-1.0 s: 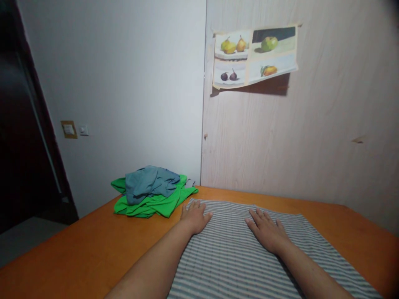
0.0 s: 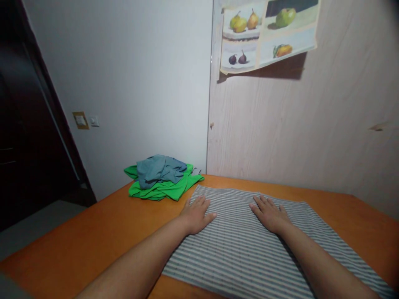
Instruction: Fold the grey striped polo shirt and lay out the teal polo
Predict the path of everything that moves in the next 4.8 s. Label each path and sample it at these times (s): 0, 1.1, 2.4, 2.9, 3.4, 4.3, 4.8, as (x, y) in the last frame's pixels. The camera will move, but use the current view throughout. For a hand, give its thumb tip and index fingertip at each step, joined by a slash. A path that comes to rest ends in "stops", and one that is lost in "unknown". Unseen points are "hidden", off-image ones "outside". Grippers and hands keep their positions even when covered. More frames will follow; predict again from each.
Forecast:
left hand: (215, 213)/(210, 201) (221, 257)/(218, 229) (236, 271)/(232, 235) (241, 288)/(237, 244) unknown
right hand: (252, 205)/(255, 198) (252, 205)/(255, 198) (247, 237)/(249, 219) (251, 279)/(251, 244) unknown

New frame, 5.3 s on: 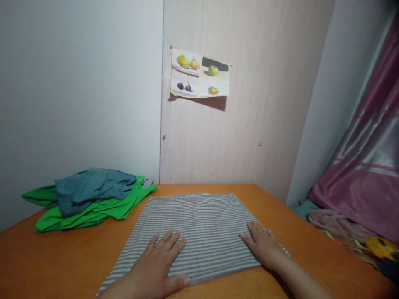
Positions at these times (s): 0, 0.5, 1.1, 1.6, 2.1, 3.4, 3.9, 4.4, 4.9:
grey striped polo shirt: (197, 229) (197, 229) (197, 229) (197, 229) (197, 228) (189, 222) (213, 222) (202, 216) (223, 215)
right hand: (243, 234)/(250, 224) (245, 232)/(251, 224) (248, 235)/(251, 225) (279, 241)/(277, 238) (277, 250)/(282, 253) (233, 248)/(225, 234) unknown

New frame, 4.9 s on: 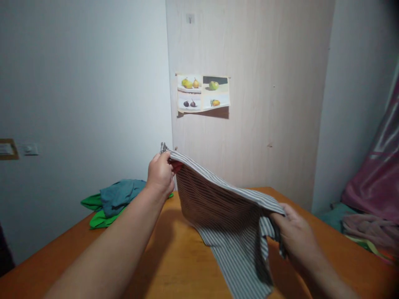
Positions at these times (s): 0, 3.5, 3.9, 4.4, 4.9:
grey striped polo shirt: (228, 216) (215, 245) (217, 244) (217, 243) (214, 241)
left hand: (172, 154)/(171, 154) (165, 231)/(163, 234) (170, 225)/(170, 227) (172, 226)/(172, 225) (181, 240)/(178, 232)
right hand: (267, 207)/(264, 208) (204, 276)/(203, 251) (203, 282)/(202, 255) stops

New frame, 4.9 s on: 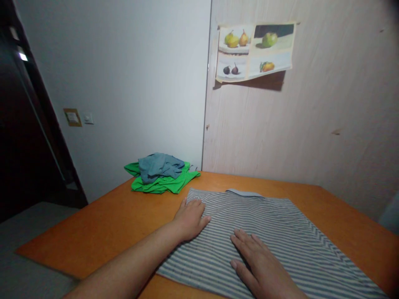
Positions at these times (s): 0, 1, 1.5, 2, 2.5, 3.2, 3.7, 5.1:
left hand: (210, 219)/(206, 210) (224, 202)/(221, 201) (232, 203)/(226, 196) (244, 212)/(237, 199) (245, 215)/(237, 201) stops
right hand: (234, 266)/(230, 240) (234, 266)/(228, 239) (233, 268)/(227, 240) (240, 258)/(232, 237) (297, 242)/(299, 229) (299, 211)/(295, 214) (301, 209)/(298, 212) (261, 207)/(264, 200)

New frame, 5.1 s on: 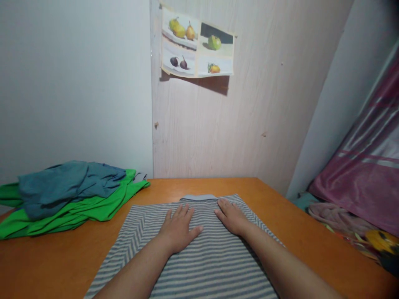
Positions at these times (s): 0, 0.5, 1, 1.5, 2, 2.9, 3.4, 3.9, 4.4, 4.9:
left hand: (203, 227)/(194, 211) (202, 227)/(194, 210) (201, 226)/(193, 209) (202, 227)/(194, 210) (203, 227)/(194, 211) (204, 231)/(196, 211) (202, 230)/(194, 210) (194, 227)/(185, 212) (165, 225)/(157, 215) (127, 215)/(126, 217)
right hand: (216, 211)/(218, 202) (238, 217)/(241, 208) (233, 243)/(235, 226) (257, 245)/(257, 229) (250, 241)/(250, 228) (215, 222)/(216, 212) (223, 229)/(215, 220) (212, 219)/(216, 209) stops

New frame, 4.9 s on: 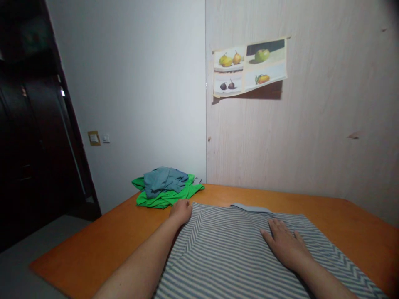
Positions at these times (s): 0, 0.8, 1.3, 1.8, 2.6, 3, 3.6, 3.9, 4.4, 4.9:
right hand: (265, 232)/(271, 223) (265, 231)/(271, 222) (265, 232)/(271, 222) (265, 232)/(271, 223) (265, 232)/(271, 223) (264, 231)/(271, 222) (264, 231)/(271, 222) (269, 230)/(276, 221) (272, 228)/(280, 220) (282, 227)/(294, 222)

